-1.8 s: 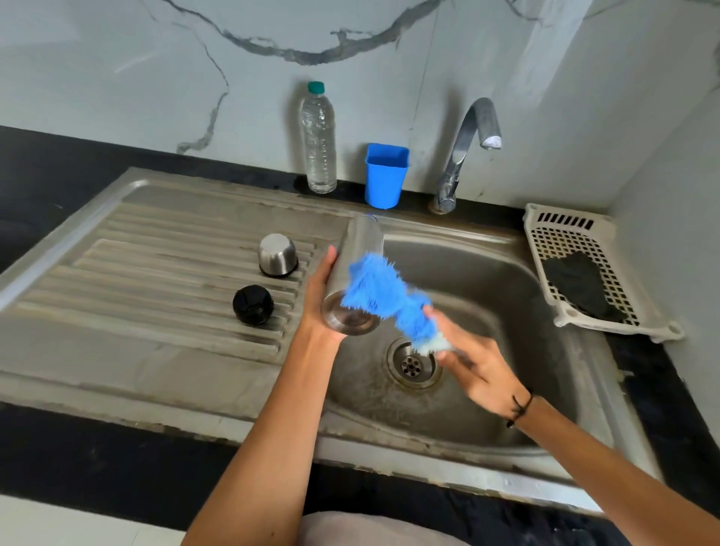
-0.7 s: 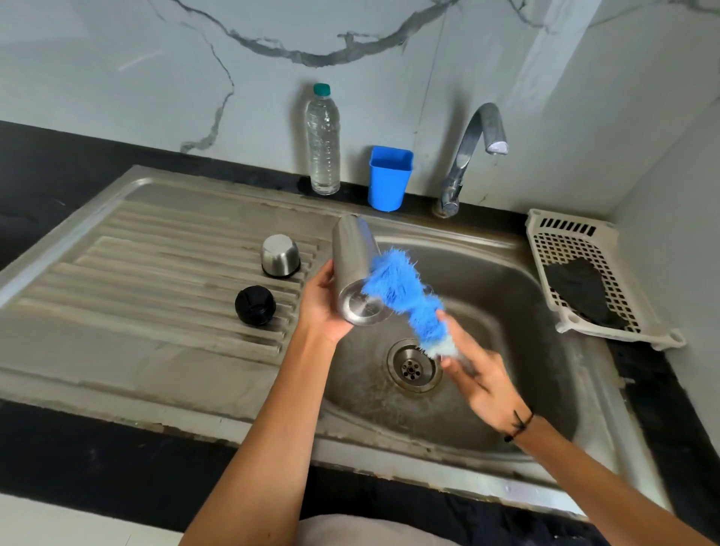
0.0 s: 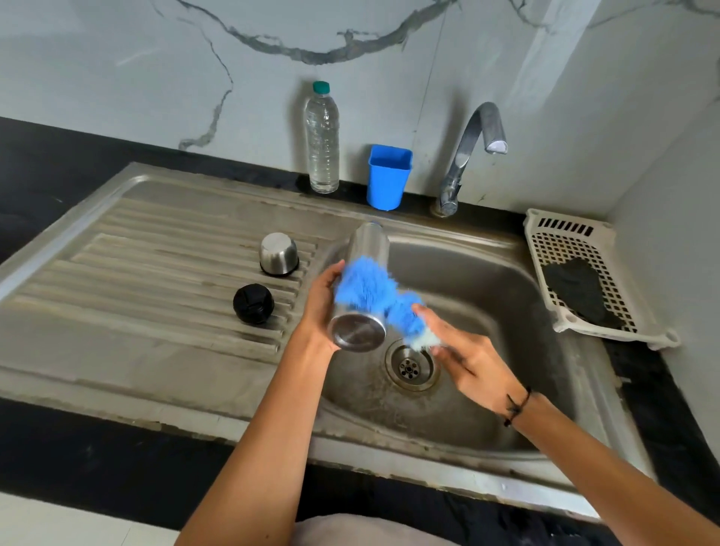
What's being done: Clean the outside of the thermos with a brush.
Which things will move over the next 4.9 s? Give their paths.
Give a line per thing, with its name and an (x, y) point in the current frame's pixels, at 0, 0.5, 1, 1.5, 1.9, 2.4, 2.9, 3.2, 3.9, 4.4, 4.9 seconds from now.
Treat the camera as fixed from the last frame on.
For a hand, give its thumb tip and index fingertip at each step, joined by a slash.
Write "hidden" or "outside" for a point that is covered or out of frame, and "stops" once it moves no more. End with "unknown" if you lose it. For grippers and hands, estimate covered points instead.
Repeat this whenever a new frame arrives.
stainless steel thermos: (362, 290) (363, 287) (373, 285) (377, 293) (361, 294) (354, 293) (372, 293) (368, 296) (370, 294) (368, 297) (366, 291)
blue and white bottle brush: (419, 331) (417, 311) (429, 248) (430, 259) (408, 320) (412, 336) (418, 281) (424, 280) (452, 313) (456, 301) (461, 310)
left hand: (353, 263)/(378, 274) (349, 255)/(380, 264) (363, 259)/(401, 275) (369, 264)/(399, 281) (354, 268)/(382, 274) (346, 260)/(372, 276) (356, 256)/(389, 263) (369, 258)/(406, 283) (353, 281)/(377, 282) (350, 287)/(371, 290) (348, 285)/(369, 285)
right hand: (429, 344)/(415, 303) (424, 325)/(420, 278) (444, 269)/(442, 218) (446, 281)/(446, 231) (419, 336)/(407, 291) (424, 348)/(415, 305) (423, 297)/(421, 251) (433, 303)/(429, 256) (474, 341)/(442, 294) (471, 326)/(449, 277) (476, 328)/(460, 286)

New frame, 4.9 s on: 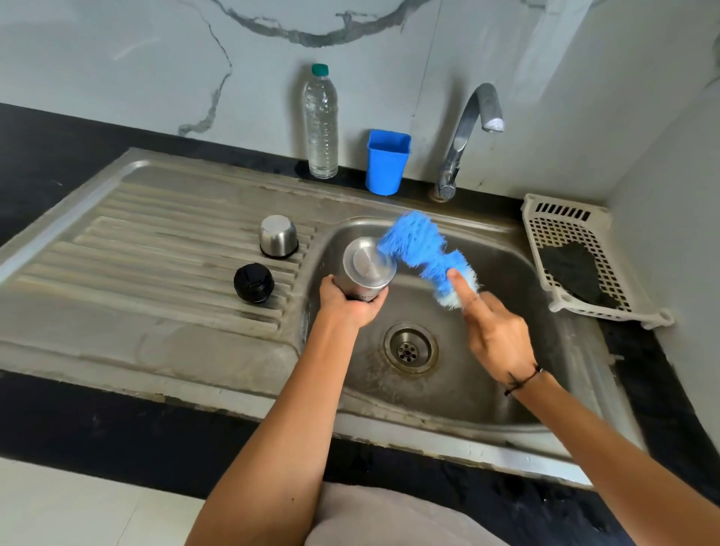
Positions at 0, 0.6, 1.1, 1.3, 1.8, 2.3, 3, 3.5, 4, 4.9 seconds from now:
stainless steel thermos: (364, 272) (368, 278) (361, 278) (367, 274) (388, 266) (386, 272) (376, 266) (373, 267) (375, 276) (363, 282)
blue and white bottle brush: (458, 286) (432, 292) (417, 287) (435, 268) (440, 253) (454, 237) (460, 220) (452, 215) (444, 212) (449, 225)
left hand: (347, 266)/(368, 266) (358, 262)/(377, 260) (354, 253)/(373, 254) (356, 252)/(377, 261) (402, 219)/(387, 218) (394, 228)/(392, 221) (379, 216)/(381, 225) (382, 200)/(380, 217) (375, 209)/(390, 234) (345, 218)/(379, 236)
right hand: (472, 304)/(456, 261) (448, 310)/(426, 270) (433, 304)/(410, 265) (451, 289)/(438, 241) (441, 274)/(448, 225) (467, 259)/(465, 206) (460, 237)/(476, 190) (460, 234)/(457, 185) (457, 233)/(447, 180) (462, 247)/(452, 193)

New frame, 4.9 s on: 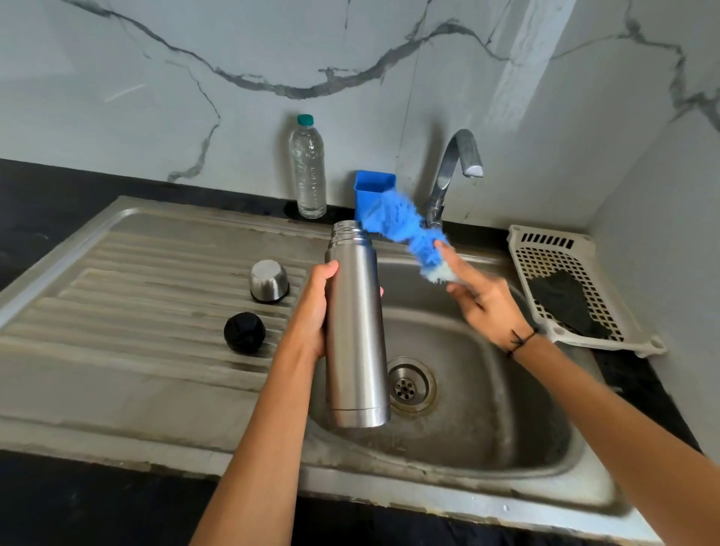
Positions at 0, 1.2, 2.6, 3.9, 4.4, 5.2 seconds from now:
stainless steel thermos: (356, 328) (367, 328) (367, 313) (375, 323) (367, 326) (374, 331)
blue and white bottle brush: (438, 268) (413, 268) (430, 263) (438, 272) (436, 279) (413, 269)
left hand: (334, 265)/(369, 280) (354, 265)/(374, 275) (355, 253)/(364, 264) (387, 264)/(368, 250) (356, 247)/(371, 268) (354, 241)/(384, 263)
right hand: (451, 287)/(438, 238) (434, 282)/(414, 236) (440, 284)/(446, 232) (444, 294)/(451, 243) (445, 298)/(444, 245) (424, 290)/(422, 241)

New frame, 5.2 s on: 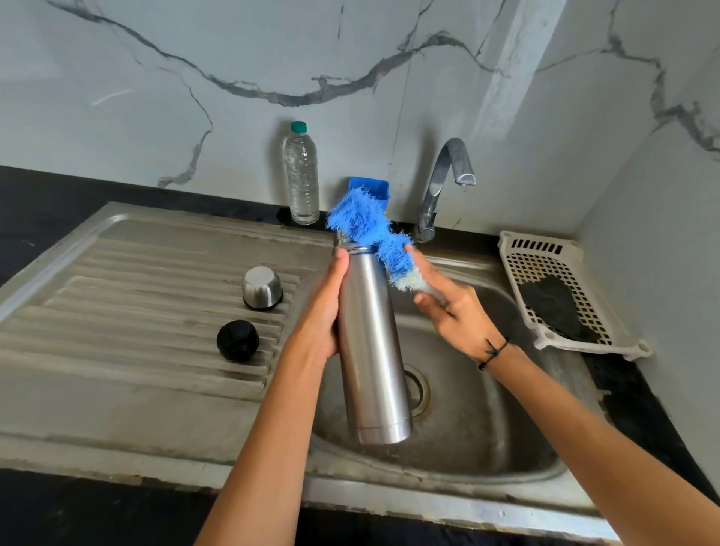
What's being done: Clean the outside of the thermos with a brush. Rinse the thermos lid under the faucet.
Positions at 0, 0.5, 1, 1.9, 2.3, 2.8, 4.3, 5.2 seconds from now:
stainless steel thermos: (369, 338) (366, 339) (353, 330) (204, 334) (200, 353) (204, 352) (181, 380) (181, 380)
blue and white bottle brush: (407, 276) (434, 281) (414, 311) (330, 330) (319, 335) (319, 343) (388, 166) (391, 169)
left hand: (349, 248)/(378, 270) (353, 250)/(378, 272) (340, 241)/(358, 261) (213, 299)/(146, 266) (213, 323)/(135, 293) (227, 327)/(127, 293) (372, 219)/(366, 214) (370, 245)/(365, 238)
right hand: (418, 296)/(416, 248) (435, 298)/(438, 250) (422, 328)/(421, 284) (336, 337)/(329, 299) (325, 346)/(320, 301) (327, 354)/(323, 308) (393, 165)/(394, 161) (387, 162)/(389, 158)

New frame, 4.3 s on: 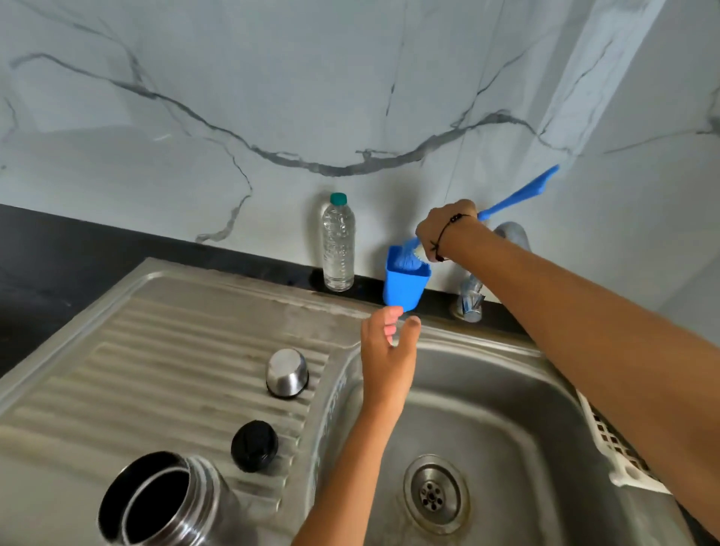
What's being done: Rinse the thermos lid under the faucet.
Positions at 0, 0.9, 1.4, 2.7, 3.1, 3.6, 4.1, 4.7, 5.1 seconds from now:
steel cup-shaped thermos lid: (287, 373) (287, 373) (287, 373) hidden hidden (426, 367) (452, 358) (448, 365) (466, 376)
left hand: (414, 319)/(408, 309) (410, 344)/(405, 332) (406, 345)/(402, 334) (314, 371)/(293, 340) (307, 364)/(281, 346) (421, 354)/(420, 358) (445, 349)/(445, 353) (442, 353)/(439, 353) (455, 358)/(471, 362)
right hand: (439, 246)/(440, 239) (431, 235)/(433, 230) (428, 237)/(427, 232) (356, 377)/(347, 359) (393, 390)/(379, 373) (479, 318)/(480, 312) (483, 294)/(473, 302) (477, 320)/(473, 325) (471, 342)/(472, 353)

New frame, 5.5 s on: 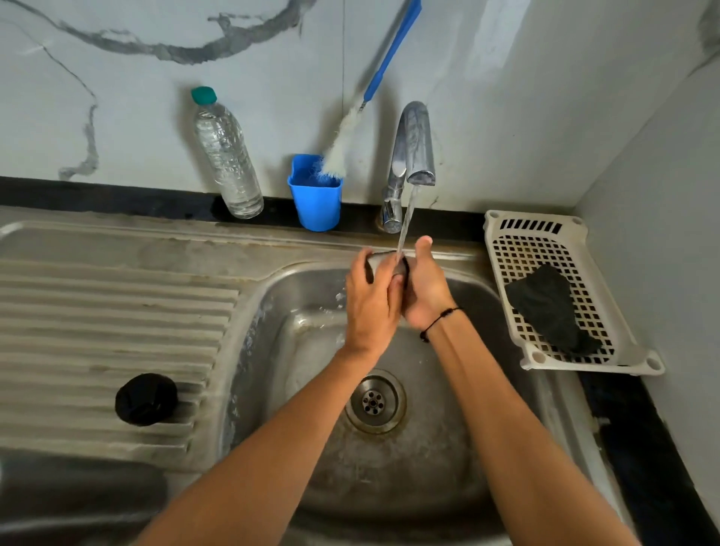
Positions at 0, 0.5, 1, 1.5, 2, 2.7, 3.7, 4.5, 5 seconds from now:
steel cup-shaped thermos lid: (388, 272) (395, 276) (404, 265) hidden hidden (415, 258) (402, 265) (415, 249) (421, 257)
left hand: (399, 272)/(397, 257) (385, 248)/(398, 257) (404, 240)/(417, 257) (405, 220)/(410, 238) (402, 235)/(412, 243) (403, 223)/(409, 237) (419, 232)/(422, 237) (406, 212)/(426, 229) (423, 230)/(424, 219)
right hand: (418, 237)/(376, 259) (404, 251)/(391, 264) (413, 250)/(403, 257) (426, 208)/(384, 228) (413, 236)/(406, 251) (432, 214)/(394, 229) (408, 236)/(394, 234) (433, 210)/(411, 225) (424, 226)/(403, 235)

